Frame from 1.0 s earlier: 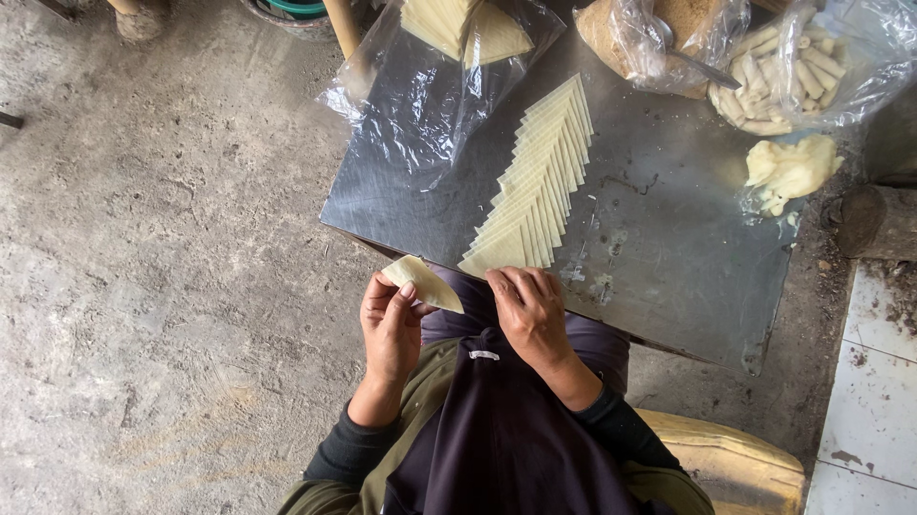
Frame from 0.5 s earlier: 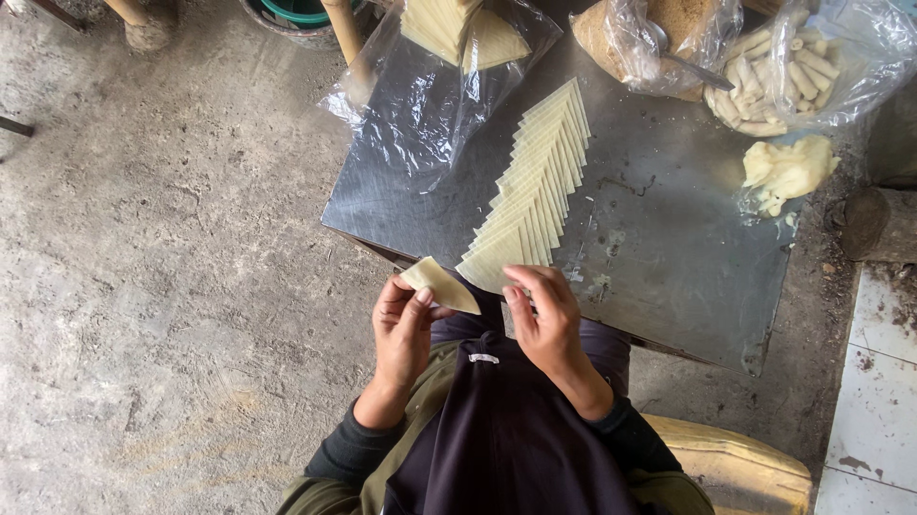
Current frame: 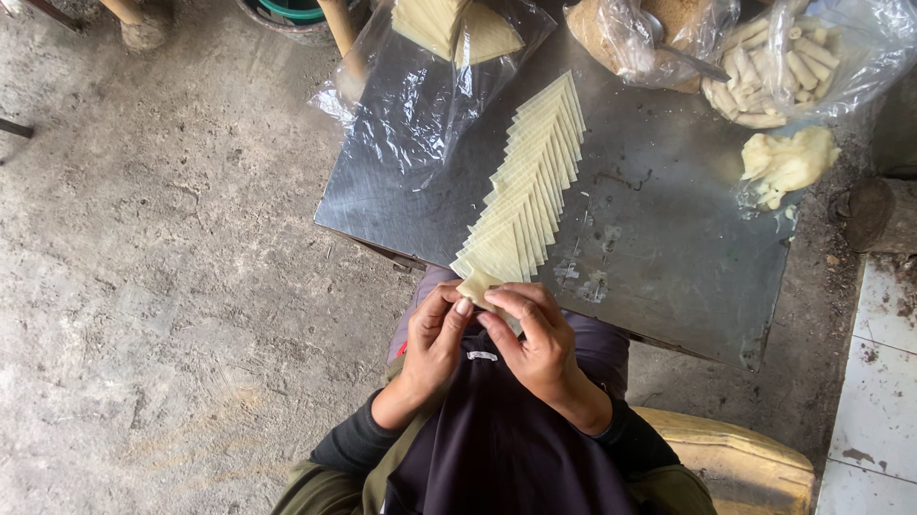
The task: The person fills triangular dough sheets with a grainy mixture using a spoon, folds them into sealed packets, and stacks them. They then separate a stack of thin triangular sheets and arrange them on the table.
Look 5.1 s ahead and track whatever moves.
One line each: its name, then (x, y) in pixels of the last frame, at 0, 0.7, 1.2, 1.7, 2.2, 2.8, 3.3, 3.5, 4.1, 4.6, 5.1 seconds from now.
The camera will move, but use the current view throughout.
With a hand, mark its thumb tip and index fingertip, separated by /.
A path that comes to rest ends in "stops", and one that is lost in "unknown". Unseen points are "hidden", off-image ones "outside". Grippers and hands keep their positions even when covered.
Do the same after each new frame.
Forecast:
thin triangular dough sheet: (477, 290) (478, 294) (485, 304) (485, 301) (485, 306) (488, 306) (479, 301) (475, 294) (454, 275) (485, 268) (539, 262)
thin triangular dough sheet: hidden hidden hidden hidden hidden hidden (492, 290) (514, 273) (630, 120) (620, 128) (630, 137)
left hand: (466, 303)/(476, 302) (483, 309)/(478, 299) (485, 314)/(478, 305) (484, 315)/(483, 305) (482, 321)/(484, 310) (474, 324)/(476, 315) (478, 309)/(471, 300) (464, 307)/(455, 301) (432, 282)/(433, 276) (463, 276)/(464, 270) (516, 282)/(528, 249)
right hand: (481, 311)/(494, 291) (500, 305)/(494, 296) (500, 307)/(494, 302) (499, 306)/(500, 304) (504, 308)/(504, 306) (501, 311)/(497, 290) (496, 306)/(497, 289) (534, 282)/(529, 265) (622, 140)/(623, 132) (596, 158)/(609, 133) (538, 272)/(551, 239)

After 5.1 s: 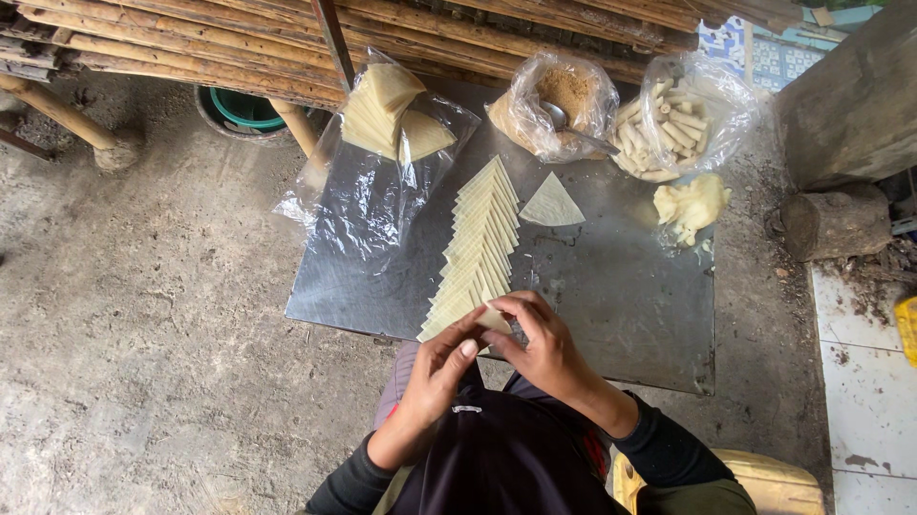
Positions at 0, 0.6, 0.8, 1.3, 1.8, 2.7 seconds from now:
thin triangular dough sheet: (490, 322) (600, 171) (561, 194) (547, 199) (546, 197) (554, 211)
left hand: (473, 343)/(482, 311) (410, 325)/(414, 310) (393, 322)/(391, 307) (392, 322)/(393, 308) (392, 323)/(392, 310) (560, 293)/(547, 238)
right hand: (489, 331)/(495, 300) (596, 194)/(601, 189) (555, 208)/(558, 203) (544, 220)/(542, 209) (538, 222)/(536, 211) (701, 256)/(694, 216)

